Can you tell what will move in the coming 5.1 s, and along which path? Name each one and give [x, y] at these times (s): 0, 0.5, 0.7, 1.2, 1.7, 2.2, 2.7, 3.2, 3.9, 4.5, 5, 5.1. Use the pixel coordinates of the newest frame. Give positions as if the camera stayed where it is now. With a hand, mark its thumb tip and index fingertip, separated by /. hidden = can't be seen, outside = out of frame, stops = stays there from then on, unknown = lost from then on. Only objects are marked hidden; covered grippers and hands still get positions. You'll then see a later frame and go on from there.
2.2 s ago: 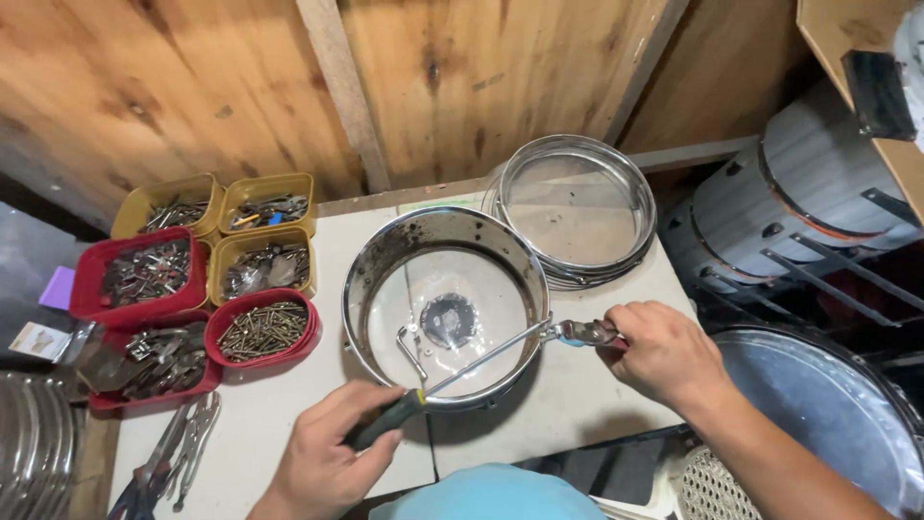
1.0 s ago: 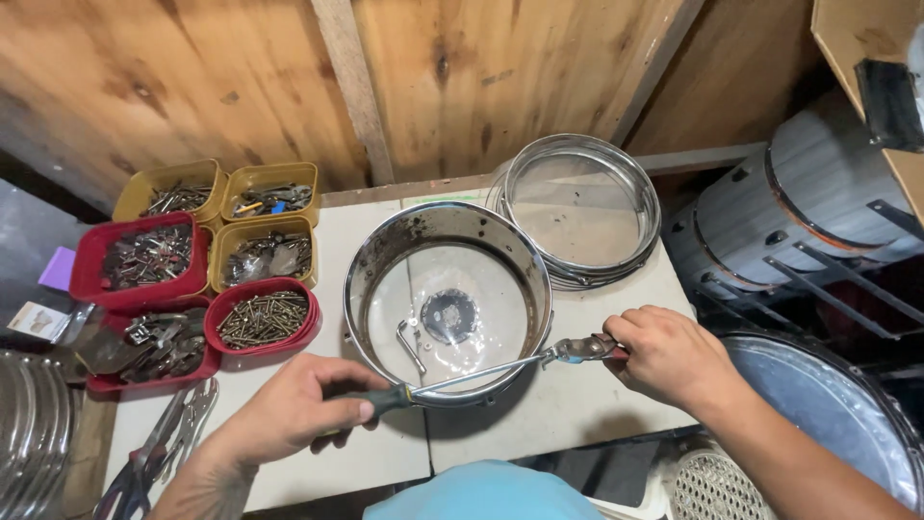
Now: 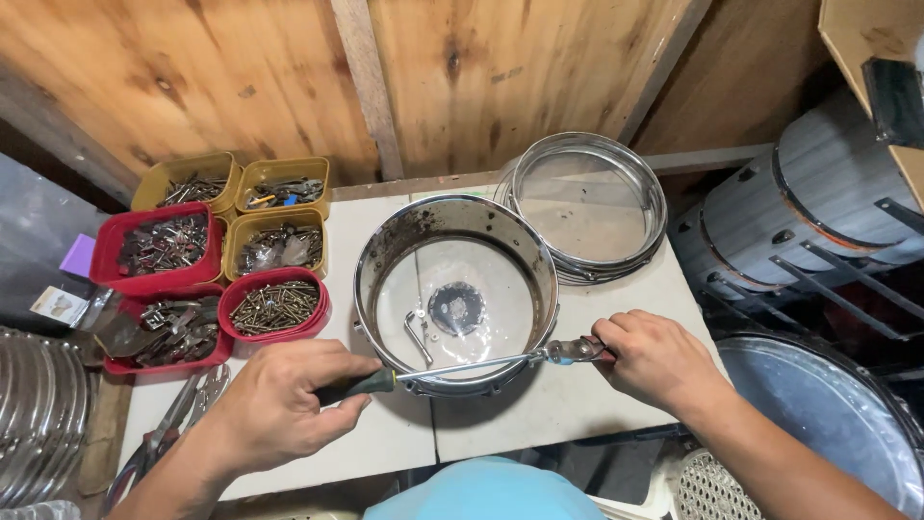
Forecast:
long screwdriver with dark green and yellow handle: [414, 376] [405, 369] [405, 365] [404, 351] [405, 351] [427, 287] [460, 283] [440, 274] [441, 287] [449, 290] stops
pliers with red handles and blue tips: [592, 350] [586, 349] [585, 348] [587, 340] [585, 339] [548, 345] [557, 380] [568, 371] [576, 332] [557, 320] [549, 314] [547, 314]
small chrome drum lug: [539, 355] [531, 354] [529, 352] [531, 343] [528, 337] [503, 316] [505, 338] [497, 325] [505, 332] [510, 341] stops
left hand: [370, 396]/[380, 370] [337, 369]/[348, 341] [332, 375]/[351, 351] [342, 372]/[334, 342] [338, 373]/[344, 349] [447, 351]/[452, 331] [497, 352]/[470, 338] [492, 343]/[470, 331] [502, 354]/[475, 342] [506, 356]/[482, 345] [506, 359]/[493, 345] [503, 355]/[489, 345]
right hand: [608, 351]/[612, 344] [598, 350]/[604, 345] [597, 348]/[602, 343] [599, 345]/[604, 338] [596, 346]/[598, 336] [547, 366]/[565, 375] [546, 400]/[553, 410] [557, 386]/[558, 403] [547, 346]/[545, 348] [514, 345]/[527, 323] [516, 352]/[518, 339] [510, 344]/[515, 334]

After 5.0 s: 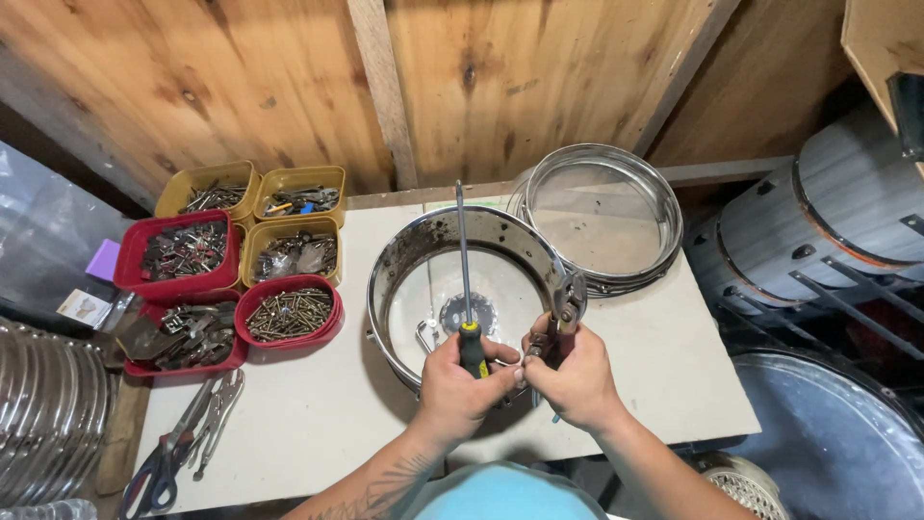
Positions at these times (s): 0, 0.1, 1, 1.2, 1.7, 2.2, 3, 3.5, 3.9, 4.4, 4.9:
long screwdriver with dark green and yellow handle: [468, 303] [467, 302] [468, 292] [474, 294] [489, 297] [493, 301] [492, 303] [484, 304] [485, 305] [484, 305] [464, 306]
pliers with red handles and blue tips: [563, 326] [561, 327] [556, 340] [552, 333] [551, 334] [547, 336] [548, 339] [549, 343] [548, 341] [546, 342] [554, 341]
small chrome drum lug: [528, 358] [527, 356] [517, 365] [516, 363] [516, 357] [515, 360] [515, 364] [514, 366] [512, 369] [511, 372] [520, 373]
left hand: [519, 371]/[506, 357] [517, 368]/[503, 357] [510, 372]/[486, 350] [516, 373]/[492, 354] [513, 366]/[499, 354] [513, 370]/[500, 357] [509, 372]/[500, 360] [510, 370]/[497, 361] [507, 374]/[496, 363] [506, 371]/[496, 364] [490, 368]/[481, 360]
right hand: [529, 365]/[532, 352] [523, 356]/[529, 346] [520, 365]/[517, 334] [518, 366]/[520, 329] [522, 363]/[526, 325] [520, 364]/[521, 330] [520, 368]/[522, 334] [519, 365]/[524, 334] [515, 365]/[526, 330] [516, 362]/[523, 331] [524, 359]/[531, 331]

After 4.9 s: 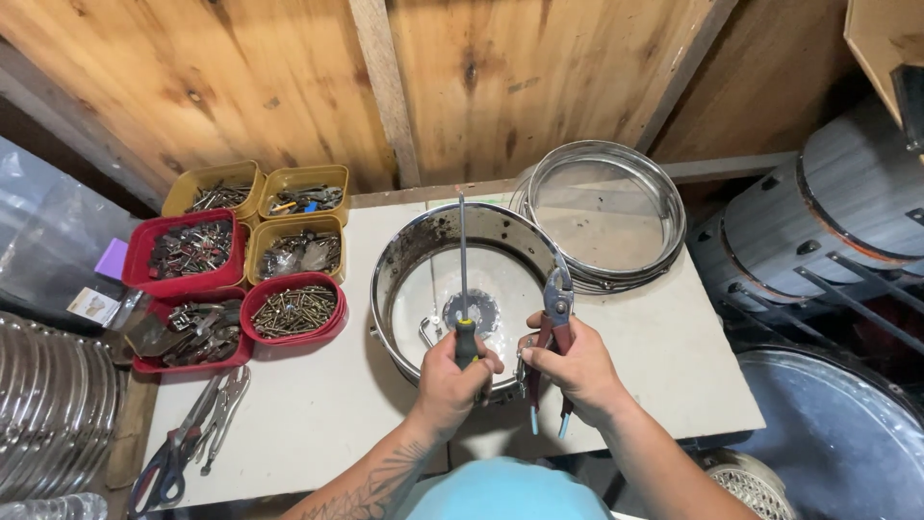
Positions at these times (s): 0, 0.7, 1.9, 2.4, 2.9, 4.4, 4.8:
long screwdriver with dark green and yellow handle: [465, 300] [471, 308] [281, 356] [236, 370] [230, 366] [335, 318] [340, 353]
pliers with red handles and blue tips: [554, 335] [551, 334] [494, 350] [465, 354] [429, 366] [465, 357] [596, 418]
small chrome drum lug: [521, 367] [516, 368] [339, 386] [298, 391] [291, 390] [370, 366] [378, 390]
left hand: [491, 361]/[482, 354] [505, 366]/[492, 363] [345, 388]/[328, 390] [303, 392]/[289, 394] [294, 395]/[279, 393] [381, 362]/[369, 359] [384, 397]/[373, 392]
right hand: [524, 353]/[532, 325] [519, 355]/[528, 327] [468, 364]/[478, 361] [438, 368]/[452, 369] [418, 381]/[420, 379] [462, 381]/[472, 379] [604, 442]/[574, 418]

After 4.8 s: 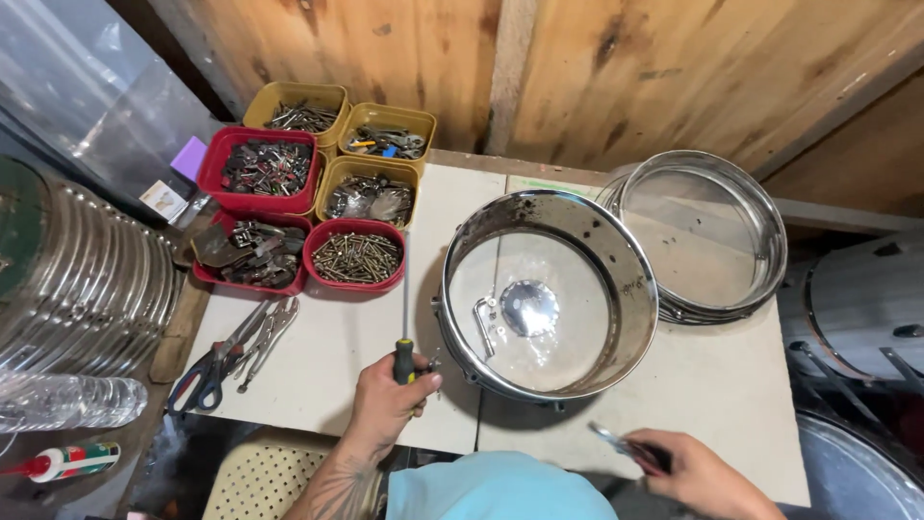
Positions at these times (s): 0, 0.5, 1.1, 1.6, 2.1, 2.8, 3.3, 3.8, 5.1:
long screwdriver with dark green and yellow handle: [404, 322] [414, 345] [322, 372] [288, 351] stops
pliers with red handles and blue tips: [644, 455] [542, 393] [490, 387] [516, 378] [481, 369] [425, 384] [427, 382] hidden [453, 398]
small chrome drum lug: [432, 368] [442, 375] [459, 378] [479, 379] [458, 367] [375, 356] [392, 356] [470, 347] [592, 367]
left hand: [438, 378]/[426, 368] [448, 387]/[436, 377] [325, 409]/[316, 393] [294, 381]/[271, 361] [464, 376]/[460, 359] [376, 369]/[369, 363] [391, 370]/[384, 360] [465, 358]/[461, 346] [594, 382]/[592, 369]
right hand: [648, 482]/[619, 447] [525, 402]/[504, 376] [473, 386]/[448, 359] [498, 386]/[487, 370] [475, 379]/[454, 356] [421, 399]/[424, 355] [419, 392]/[425, 355] [472, 367]/[471, 359] [596, 382]/[594, 362]

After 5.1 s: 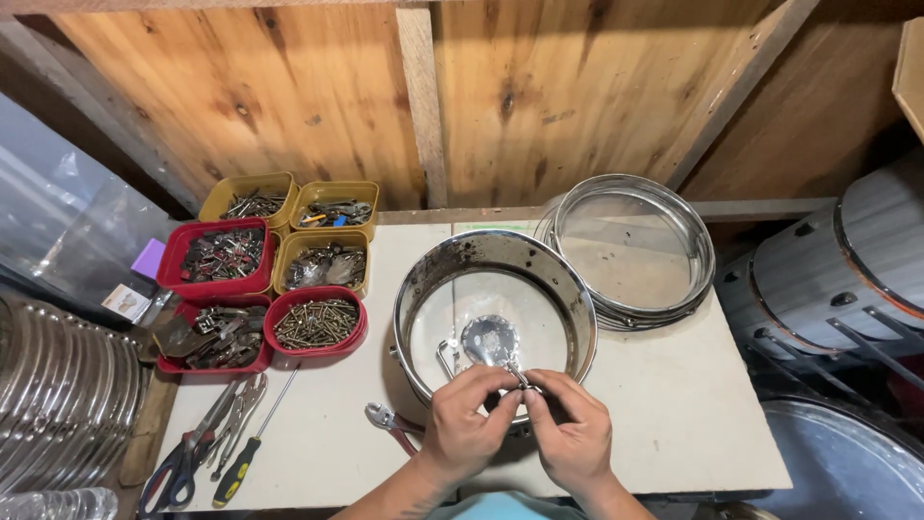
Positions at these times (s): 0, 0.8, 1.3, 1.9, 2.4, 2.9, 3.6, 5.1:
small chrome drum lug: [521, 380] [517, 391] [518, 385] [514, 388] [515, 387] [518, 385] [501, 393] [484, 417]
left hand: [521, 392]/[519, 381] [506, 387]/[503, 416] [514, 391]/[516, 398] [505, 385]/[502, 414] [504, 385]/[509, 398] [503, 389]/[513, 412] [495, 375]/[492, 392] [479, 402]/[475, 415]
right hand: [529, 393]/[526, 376] [525, 403]/[521, 386] [528, 397]/[525, 380] [523, 397]/[518, 381] [526, 397]/[521, 381] [527, 396]/[524, 381] [516, 405]/[508, 388] [491, 423]/[489, 410]

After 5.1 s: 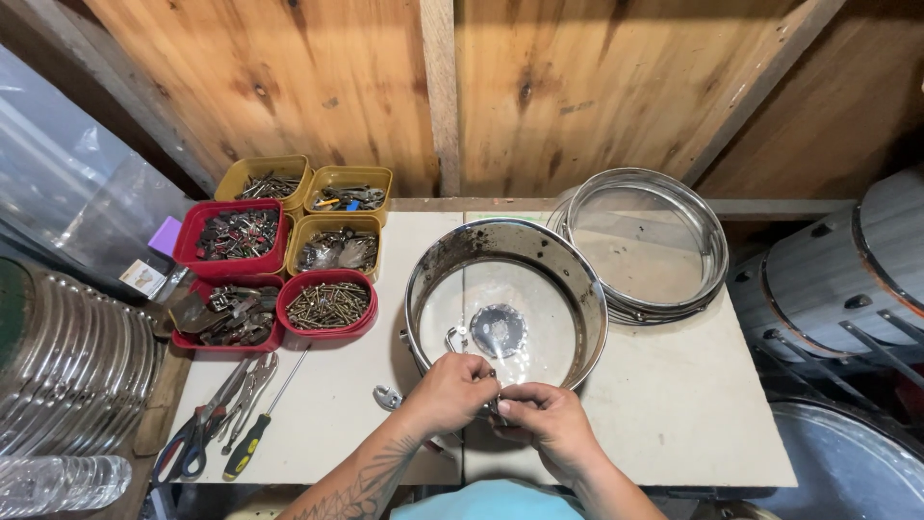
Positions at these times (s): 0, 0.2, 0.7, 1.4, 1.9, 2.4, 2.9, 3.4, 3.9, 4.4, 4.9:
small chrome drum lug: [494, 402] [493, 404] [502, 381] [502, 386] [505, 386] [501, 385] [496, 379] [499, 376] [505, 374] [502, 372] [495, 370]
left hand: [490, 385]/[486, 398] [491, 386]/[488, 396] [506, 380]/[493, 393] [504, 384]/[499, 393] [508, 386]/[500, 401] [501, 373]/[489, 394] [497, 364]/[491, 382] [504, 360]/[503, 374] [509, 363]/[502, 378] [504, 354]/[500, 372] [498, 354]/[493, 372]
right hand: [501, 408]/[499, 395] [501, 409]/[497, 396] [500, 405]/[503, 387] [507, 401]/[507, 390] [513, 400]/[510, 392] [514, 395]/[512, 385] [510, 397]/[505, 389] [508, 392]/[506, 388] [517, 393]/[518, 390] [530, 389]/[528, 371] [531, 398]/[534, 389]

